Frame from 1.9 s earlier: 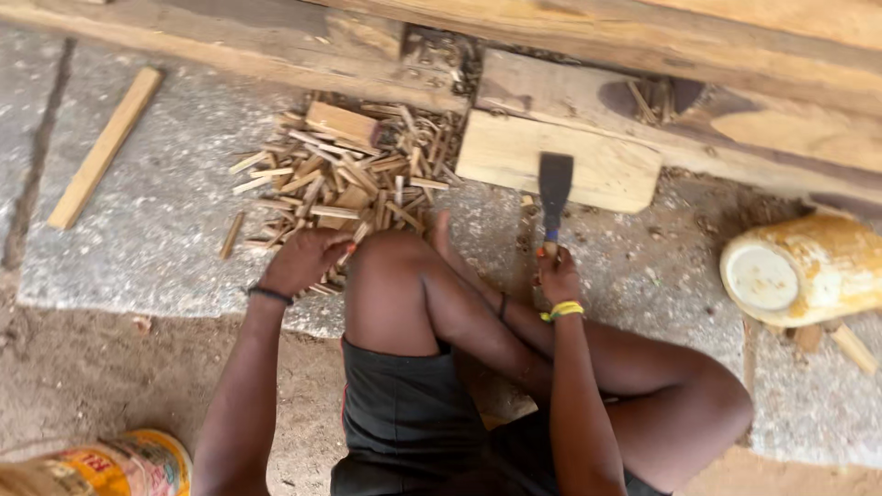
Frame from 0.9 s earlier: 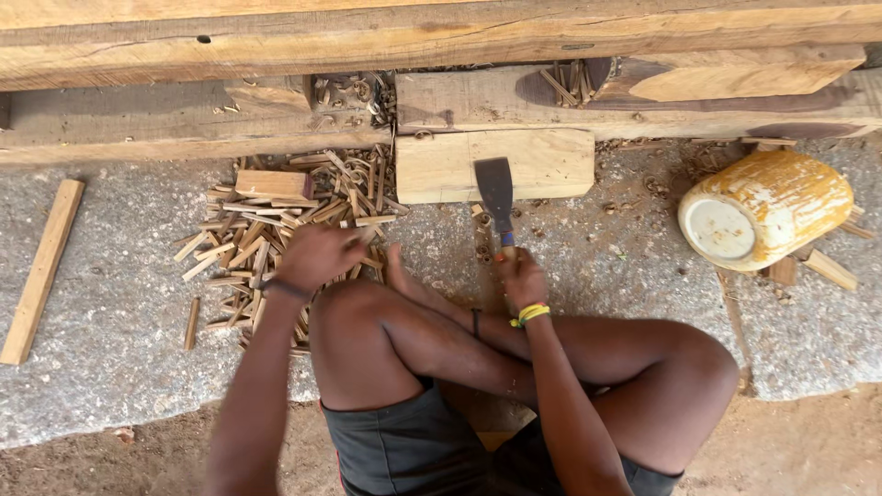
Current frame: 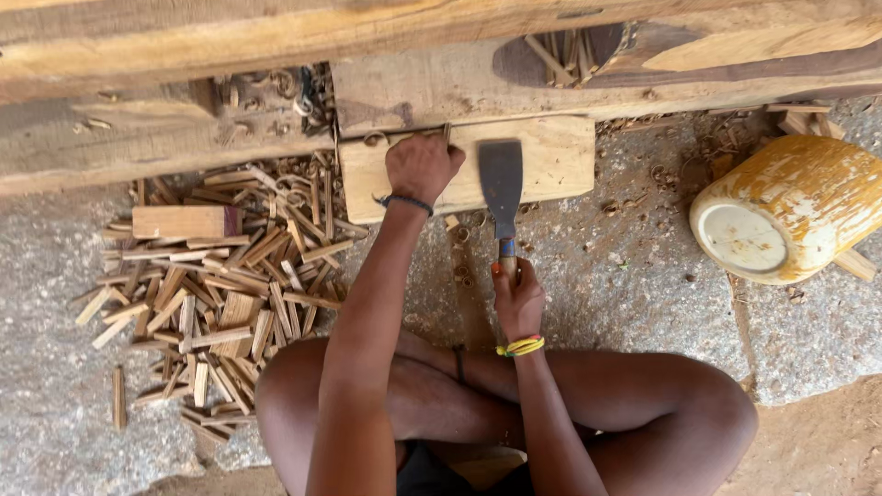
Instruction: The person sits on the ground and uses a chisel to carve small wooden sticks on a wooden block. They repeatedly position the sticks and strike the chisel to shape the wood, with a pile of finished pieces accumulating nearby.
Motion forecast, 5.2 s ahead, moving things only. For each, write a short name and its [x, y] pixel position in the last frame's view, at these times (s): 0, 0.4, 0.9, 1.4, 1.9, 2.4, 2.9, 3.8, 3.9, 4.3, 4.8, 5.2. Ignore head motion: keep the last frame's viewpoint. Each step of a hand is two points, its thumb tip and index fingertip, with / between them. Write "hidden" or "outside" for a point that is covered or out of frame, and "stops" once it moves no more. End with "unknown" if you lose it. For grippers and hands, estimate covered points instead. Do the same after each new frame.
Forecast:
wide-bladed chisel: [504, 214] [501, 224] [501, 242] [499, 246] [506, 262] [482, 265] [476, 262] [467, 233] [467, 225] [467, 212] [528, 224] [509, 240]
left hand: [454, 149]/[435, 163] [441, 144]/[421, 170] [445, 187]/[441, 162] [452, 188]/[441, 150] [533, 248]/[525, 189] [540, 274]/[521, 260] [533, 262]/[508, 253] [524, 211]/[491, 221] [525, 206]/[492, 214] [526, 202]/[495, 202] [476, 187]/[462, 164] [452, 198]/[434, 164]
right hand: [501, 268]/[504, 266] [497, 279]/[500, 273] [496, 299]/[500, 282] [491, 299]/[496, 285] [509, 306]/[514, 277] [497, 308]/[495, 281] [492, 309]/[490, 281] [467, 272]/[476, 247] [466, 265]/[476, 242] [473, 254]/[475, 234] [531, 267]/[534, 240] [510, 284]/[519, 256]

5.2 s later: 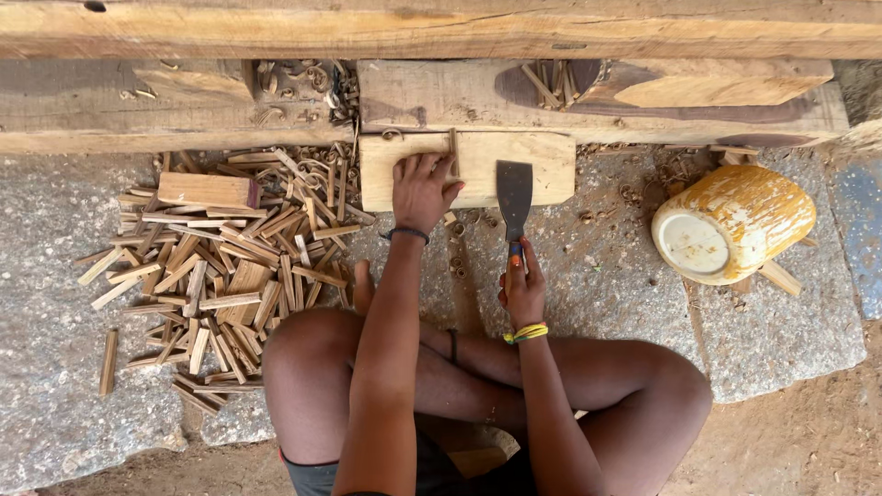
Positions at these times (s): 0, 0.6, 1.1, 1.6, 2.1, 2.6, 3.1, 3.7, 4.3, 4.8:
wide-bladed chisel: [514, 223] [515, 234] [493, 236] [482, 237] [475, 215] [476, 195] [513, 220] [509, 219] [504, 238] [485, 234]
left hand: [464, 186]/[449, 156] [472, 179]/[444, 139] [541, 230]/[524, 225] [525, 218]/[507, 220] [517, 198]/[495, 206] [521, 168]/[503, 169] [467, 179]/[452, 150] [459, 175]/[438, 156] [516, 203]/[501, 158] [529, 216]/[512, 216]
right hand: [515, 261]/[523, 239] [522, 269]/[525, 247] [507, 272]/[504, 252] [494, 275]/[492, 252] [482, 249]/[484, 228] [485, 220]/[483, 204] [510, 253]/[514, 242] [502, 255]/[505, 246] [512, 276]/[512, 258] [503, 269]/[499, 250]

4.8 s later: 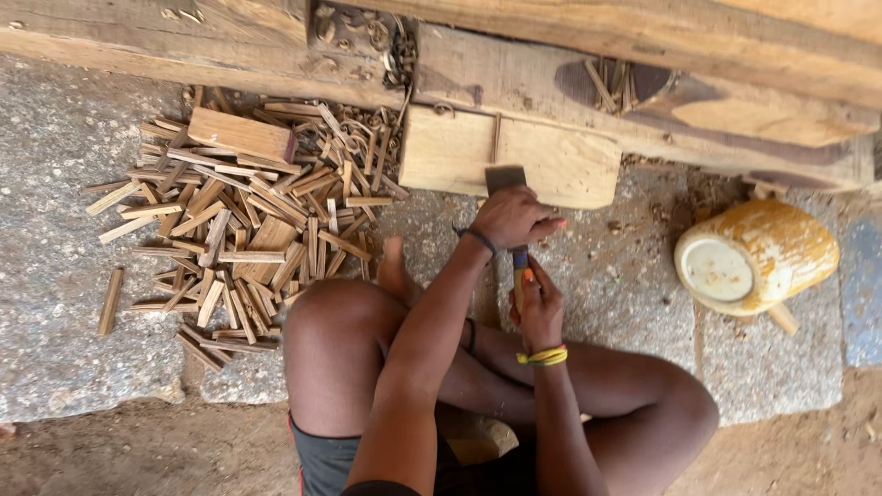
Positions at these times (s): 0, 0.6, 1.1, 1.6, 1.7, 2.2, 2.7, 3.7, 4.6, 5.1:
wide-bladed chisel: [515, 236] [519, 233] [513, 235] [515, 208] [515, 193] [508, 190] [544, 242] [525, 234] [521, 233] [515, 227]
left hand: [565, 225]/[544, 220] [564, 223]/[543, 218] [562, 227]/[531, 225] [566, 198]/[533, 199] [568, 188]/[536, 188] [563, 183]/[540, 176] [591, 238]/[581, 232] [571, 216]/[550, 218] [571, 217]/[543, 215] [568, 211]/[538, 209]
right hand: [531, 276]/[526, 254] [535, 273]/[527, 253] [524, 276]/[522, 258] [521, 242]/[519, 228] [521, 231]/[518, 219] [517, 226]/[509, 212] [557, 278]/[545, 263] [541, 276]/[534, 255] [523, 271]/[527, 254] [520, 264]/[520, 246]

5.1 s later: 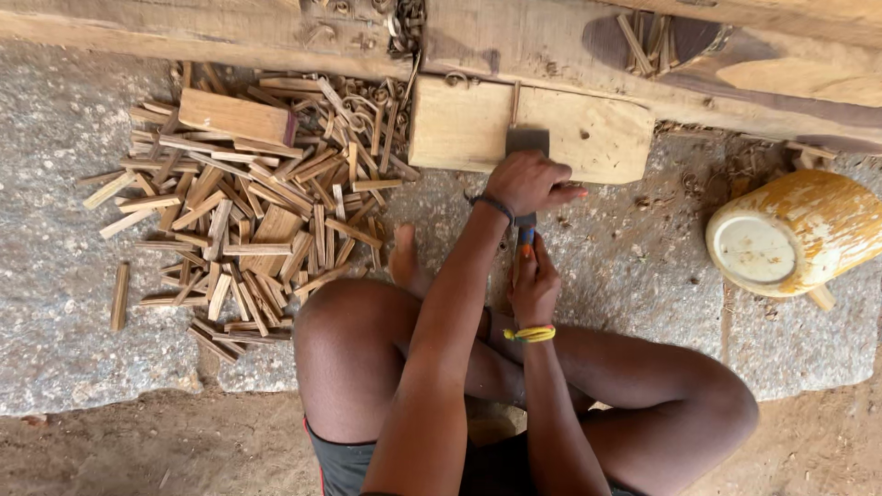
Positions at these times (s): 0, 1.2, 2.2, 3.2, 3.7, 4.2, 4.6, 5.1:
wide-bladed chisel: [525, 211] [561, 164] [559, 220] [526, 223] [520, 220] stops
small wooden stick: [515, 107] [515, 107] [508, 114] [495, 110] stops
left hand: [584, 194]/[551, 190] [560, 151]/[548, 135] [508, 150]/[486, 113] [573, 217]/[555, 203] [571, 207]/[555, 196] [567, 207]/[539, 201] [566, 204]/[540, 198] [561, 194]/[533, 195]
right hand: [530, 253]/[531, 232] [557, 211]/[541, 206] [558, 263]/[551, 250] [542, 263]/[528, 250] [533, 261]/[520, 249] [534, 260]/[515, 256] [534, 258]/[515, 256] [525, 254]/[511, 247]

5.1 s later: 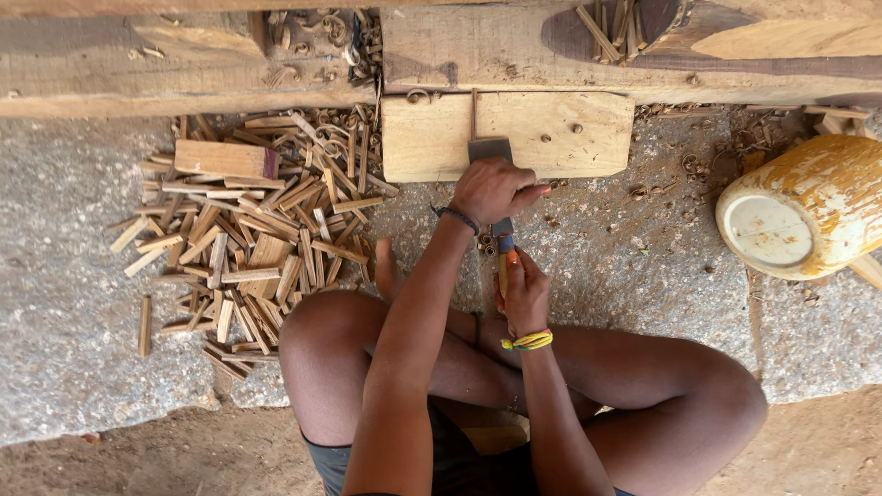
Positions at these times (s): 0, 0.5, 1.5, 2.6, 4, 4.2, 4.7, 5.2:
wide-bladed chisel: [502, 220] [499, 191] [510, 226] [511, 225] [501, 223] [504, 223] [502, 219] [495, 212]
left hand: [547, 192]/[523, 195] [550, 163]/[521, 164] [568, 214]/[556, 207] [566, 204]/[540, 208] [549, 195]/[537, 196] [551, 190]/[530, 197] [550, 187]/[529, 197] [546, 185]/[531, 188]
right hand: [513, 256]/[502, 249] [509, 225]/[494, 223] [523, 270]/[511, 253] [527, 265]/[519, 251] [508, 261]/[501, 253] [514, 258]/[506, 250] [510, 255]/[502, 250] [505, 248]/[494, 243]

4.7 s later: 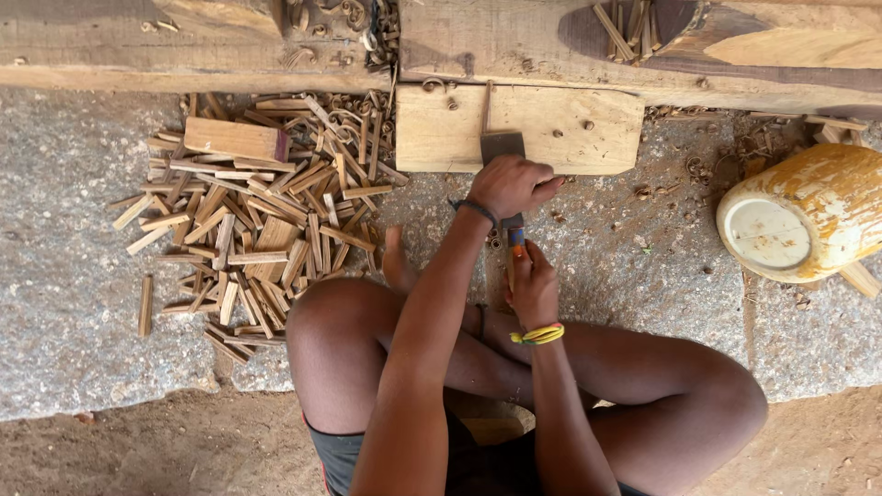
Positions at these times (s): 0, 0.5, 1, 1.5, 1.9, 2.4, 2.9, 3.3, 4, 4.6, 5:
wide-bladed chisel: [511, 214] [505, 206] [511, 177] [510, 162] [541, 168] [537, 198] [543, 206] [541, 217] [515, 223] [511, 220] [512, 205]
left hand: [559, 183]/[537, 193] [555, 181]/[539, 184] [562, 156]/[537, 165] [565, 139]/[560, 138] [541, 157]/[534, 152] [479, 155]/[468, 118] [477, 144]/[465, 127] [505, 148]/[474, 84] [564, 209]/[544, 198] [556, 190]/[541, 180] [558, 174]/[542, 165]
right hand: [520, 249]/[511, 244] [514, 242]/[503, 238] [518, 211]/[502, 213] [512, 197]/[501, 199] [544, 208]/[527, 210] [540, 238]/[528, 241] [545, 249]/[534, 253] [550, 266]/[536, 258] [528, 267]/[516, 261] [519, 260]/[506, 268] [516, 240]/[502, 250]

